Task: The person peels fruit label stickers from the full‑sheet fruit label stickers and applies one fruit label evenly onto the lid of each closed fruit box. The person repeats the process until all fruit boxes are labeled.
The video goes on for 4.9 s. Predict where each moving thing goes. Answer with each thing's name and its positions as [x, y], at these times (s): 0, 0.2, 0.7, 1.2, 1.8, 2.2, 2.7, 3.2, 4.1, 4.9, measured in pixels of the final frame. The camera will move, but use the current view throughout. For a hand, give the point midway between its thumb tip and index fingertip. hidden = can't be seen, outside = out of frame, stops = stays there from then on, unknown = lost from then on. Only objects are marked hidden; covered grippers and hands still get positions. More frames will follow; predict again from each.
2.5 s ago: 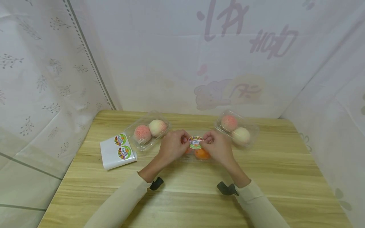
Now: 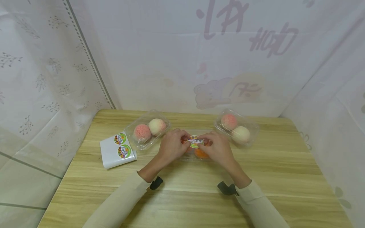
clear plastic box of oranges: [194, 146] [194, 146] [194, 146] [194, 146] [194, 146] [194, 146] [195, 145] [194, 145] [193, 141] [193, 137]
oval fruit label sticker: [195, 141] [195, 141] [195, 141] [195, 141] [195, 142] [195, 142] [195, 142] [195, 141] [194, 137] [194, 132]
left hand: [195, 141] [195, 142] [194, 141] [192, 141] [186, 143] [185, 146] [183, 152] [183, 153] [182, 147] [183, 142]
right hand: [205, 143] [206, 143] [208, 143] [210, 142] [217, 142] [221, 145] [222, 153] [222, 155] [221, 151] [219, 145]

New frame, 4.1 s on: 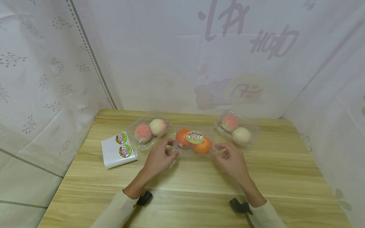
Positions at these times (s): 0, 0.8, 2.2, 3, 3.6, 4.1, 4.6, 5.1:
clear plastic box of oranges: [194, 142] [194, 137] [194, 128] [194, 125] [194, 123] stops
oval fruit label sticker: [194, 137] [194, 133] [195, 124] [195, 120] stops
left hand: [182, 148] [184, 142] [184, 132] [184, 128] [187, 128] [187, 129] [187, 133] [172, 141]
right hand: [221, 151] [220, 146] [219, 136] [219, 132] [219, 129] [219, 129] [220, 129] [211, 132]

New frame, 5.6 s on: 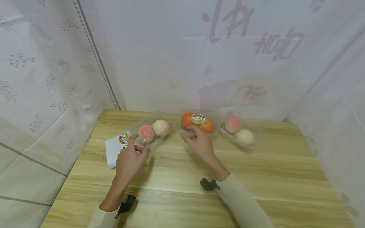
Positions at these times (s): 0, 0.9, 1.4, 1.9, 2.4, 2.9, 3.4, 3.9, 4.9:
clear plastic box of peaches: [153, 130] [154, 130] [153, 131] [154, 134] [155, 136] [157, 140] [160, 146] [164, 153] [177, 156]
left hand: [149, 141] [146, 140] [147, 140] [146, 142] [146, 146] [148, 151] [150, 156] [152, 161] [166, 160]
right hand: [191, 133] [179, 126] [178, 129] [178, 132] [177, 133] [178, 138] [181, 142] [185, 149] [200, 153]

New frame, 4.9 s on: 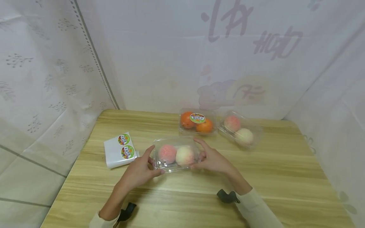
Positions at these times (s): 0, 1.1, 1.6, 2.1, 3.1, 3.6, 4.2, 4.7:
clear plastic box of peaches: [176, 155] [191, 154] stops
left hand: [166, 159] [181, 156] [184, 155] [178, 156] [121, 143] [122, 144] [123, 146] [127, 144]
right hand: [199, 153] [214, 155] [218, 156] stops

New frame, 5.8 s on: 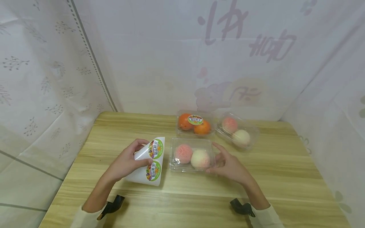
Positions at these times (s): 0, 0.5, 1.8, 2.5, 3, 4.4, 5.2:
white sheet of fruit label stickers: [147, 162] [159, 164] [174, 175] [174, 177] [174, 176] [167, 173] [165, 171]
oval fruit label sticker: [156, 149] [169, 150] [186, 158] [186, 159] [186, 159] [182, 160] [181, 158]
left hand: [157, 153] [172, 153] [190, 157] [191, 158] [191, 158] [185, 157] [179, 155]
right hand: [216, 156] [211, 148] [193, 151] [194, 152] stops

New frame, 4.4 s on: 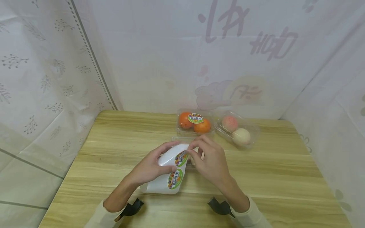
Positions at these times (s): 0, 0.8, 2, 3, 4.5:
white sheet of fruit label stickers: [167, 171] [165, 169] [140, 158] [124, 153] [117, 153]
oval fruit label sticker: [182, 158] [181, 157] [189, 150] [192, 150] [195, 146]
left hand: [185, 156] [179, 153] [144, 146] [119, 143] [180, 145]
right hand: [195, 151] [196, 152] [205, 152] [208, 152] [212, 147]

